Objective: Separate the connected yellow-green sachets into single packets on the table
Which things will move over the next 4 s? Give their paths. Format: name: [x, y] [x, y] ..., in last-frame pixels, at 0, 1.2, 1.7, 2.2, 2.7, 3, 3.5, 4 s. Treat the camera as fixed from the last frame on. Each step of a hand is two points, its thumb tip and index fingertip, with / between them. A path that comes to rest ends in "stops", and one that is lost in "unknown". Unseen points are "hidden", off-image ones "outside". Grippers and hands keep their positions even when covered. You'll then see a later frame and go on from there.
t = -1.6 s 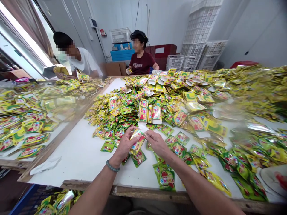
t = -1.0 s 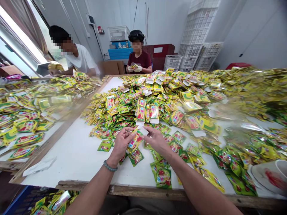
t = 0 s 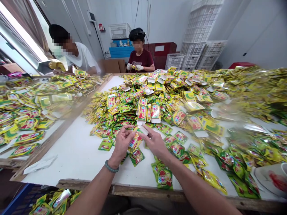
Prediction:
yellow printed carton: [135, 140] [137, 142] [137, 142] [137, 142] [136, 140] [129, 140] hidden hidden
green fruit-print sachet: [164, 177] [164, 177] [164, 177] [164, 177] [164, 177] [164, 177] [164, 177] [135, 166]
left hand: [136, 131]/[132, 127] [139, 134]/[135, 128] [139, 134]/[140, 131] [138, 133]/[137, 129] [136, 131]/[138, 126] [131, 132]/[130, 130] unknown
right hand: [140, 133]/[140, 125] [141, 134]/[139, 134] [144, 134]/[139, 134] [143, 136]/[137, 134] [140, 134]/[136, 131] [147, 129]/[145, 124] [182, 172]/[186, 152] [140, 145]/[139, 136]

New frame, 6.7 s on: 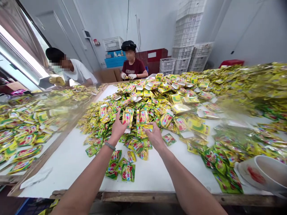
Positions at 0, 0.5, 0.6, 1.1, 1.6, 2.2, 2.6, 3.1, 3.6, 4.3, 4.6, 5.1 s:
yellow printed carton: [128, 119] [121, 127] [124, 129] [128, 141] [132, 144] [133, 145] [131, 147] [130, 147] [131, 141] [129, 143] [130, 144] [129, 139]
small yellow sachet: [148, 127] [140, 132] [141, 132] [144, 132] [147, 128] [141, 132] [139, 133] [137, 133] [136, 131] hidden hidden hidden
left hand: [130, 123]/[123, 112] [126, 131]/[113, 122] [127, 133]/[117, 125] [132, 143]/[132, 139] [133, 139]/[133, 140] [136, 141]/[138, 138] [135, 143]/[136, 140] [134, 141]/[134, 138] [133, 139]/[133, 133] [132, 140]/[133, 135] [134, 140]/[133, 136] [128, 135]/[129, 130]
right hand: [144, 128]/[147, 125] [137, 133]/[141, 128] [138, 133]/[141, 128] [141, 135]/[141, 129] [145, 131]/[144, 125] [140, 134]/[138, 128] [137, 135]/[137, 128] [137, 136]/[138, 126] [137, 131]/[138, 134] [135, 137]/[133, 141] [132, 138]/[131, 139] [131, 135]/[130, 137]

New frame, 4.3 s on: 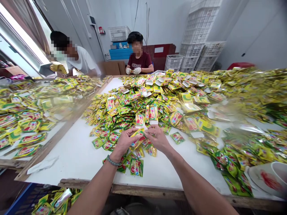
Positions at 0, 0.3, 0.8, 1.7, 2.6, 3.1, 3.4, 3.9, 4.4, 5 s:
yellow printed carton: [137, 138] [138, 139] [138, 134] [139, 139] [137, 142] [136, 143] [136, 144] [137, 146] [136, 148] [136, 144]
left hand: [142, 136]/[142, 130] [145, 136]/[143, 131] [139, 130]/[138, 125] [137, 128]/[141, 131] [139, 130]/[142, 133] [138, 132]/[141, 135] [140, 131]/[143, 135] [140, 133]/[143, 140] [140, 134]/[143, 141] [142, 136]/[145, 135]
right hand: [144, 132]/[142, 136] [142, 133]/[140, 134] [141, 131]/[140, 133] [141, 132]/[140, 127] [141, 132]/[141, 130] [143, 136]/[140, 135] [139, 136]/[136, 130] [143, 135]/[141, 134] [142, 138]/[139, 137] [143, 137]/[137, 133]

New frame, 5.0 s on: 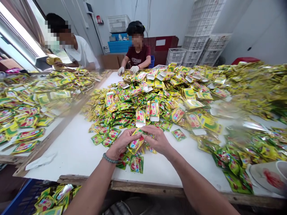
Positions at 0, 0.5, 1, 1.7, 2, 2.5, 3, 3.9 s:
yellow printed carton: [136, 142] [98, 152] hidden hidden hidden hidden hidden hidden
yellow printed carton: [141, 116] [141, 116] [141, 116] [141, 116] [141, 116] [141, 116] [141, 116] [141, 123]
small yellow sachet: hidden hidden hidden [148, 131] [151, 128] [150, 128] [144, 130] [158, 122]
left hand: [142, 134]/[145, 132] [109, 145]/[105, 141] [94, 152]/[90, 155] [144, 133]/[141, 132] [139, 131]/[131, 134] [134, 129]/[132, 131] [144, 135]/[137, 129] [136, 126]/[138, 121]
right hand: [143, 135]/[138, 130] [148, 143]/[150, 137] [140, 144]/[138, 135] [142, 132]/[147, 135] [148, 129]/[150, 131] [147, 130]/[148, 132] [143, 134]/[144, 126] [157, 122]/[155, 121]

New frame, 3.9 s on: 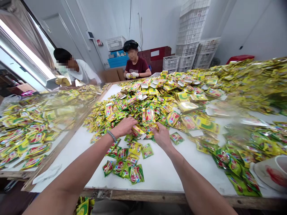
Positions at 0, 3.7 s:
yellow printed carton: [138, 130] [137, 146]
right hand: [152, 127]/[151, 126] [138, 138]/[139, 137]

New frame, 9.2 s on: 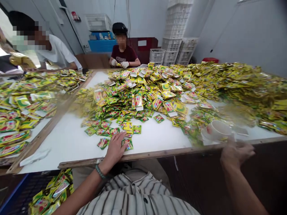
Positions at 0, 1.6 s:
small yellow sachet: [128, 127] [125, 116]
left hand: [127, 141]/[127, 133] [125, 114]/[122, 114]
right hand: [229, 131]/[232, 138] [125, 114]/[128, 115]

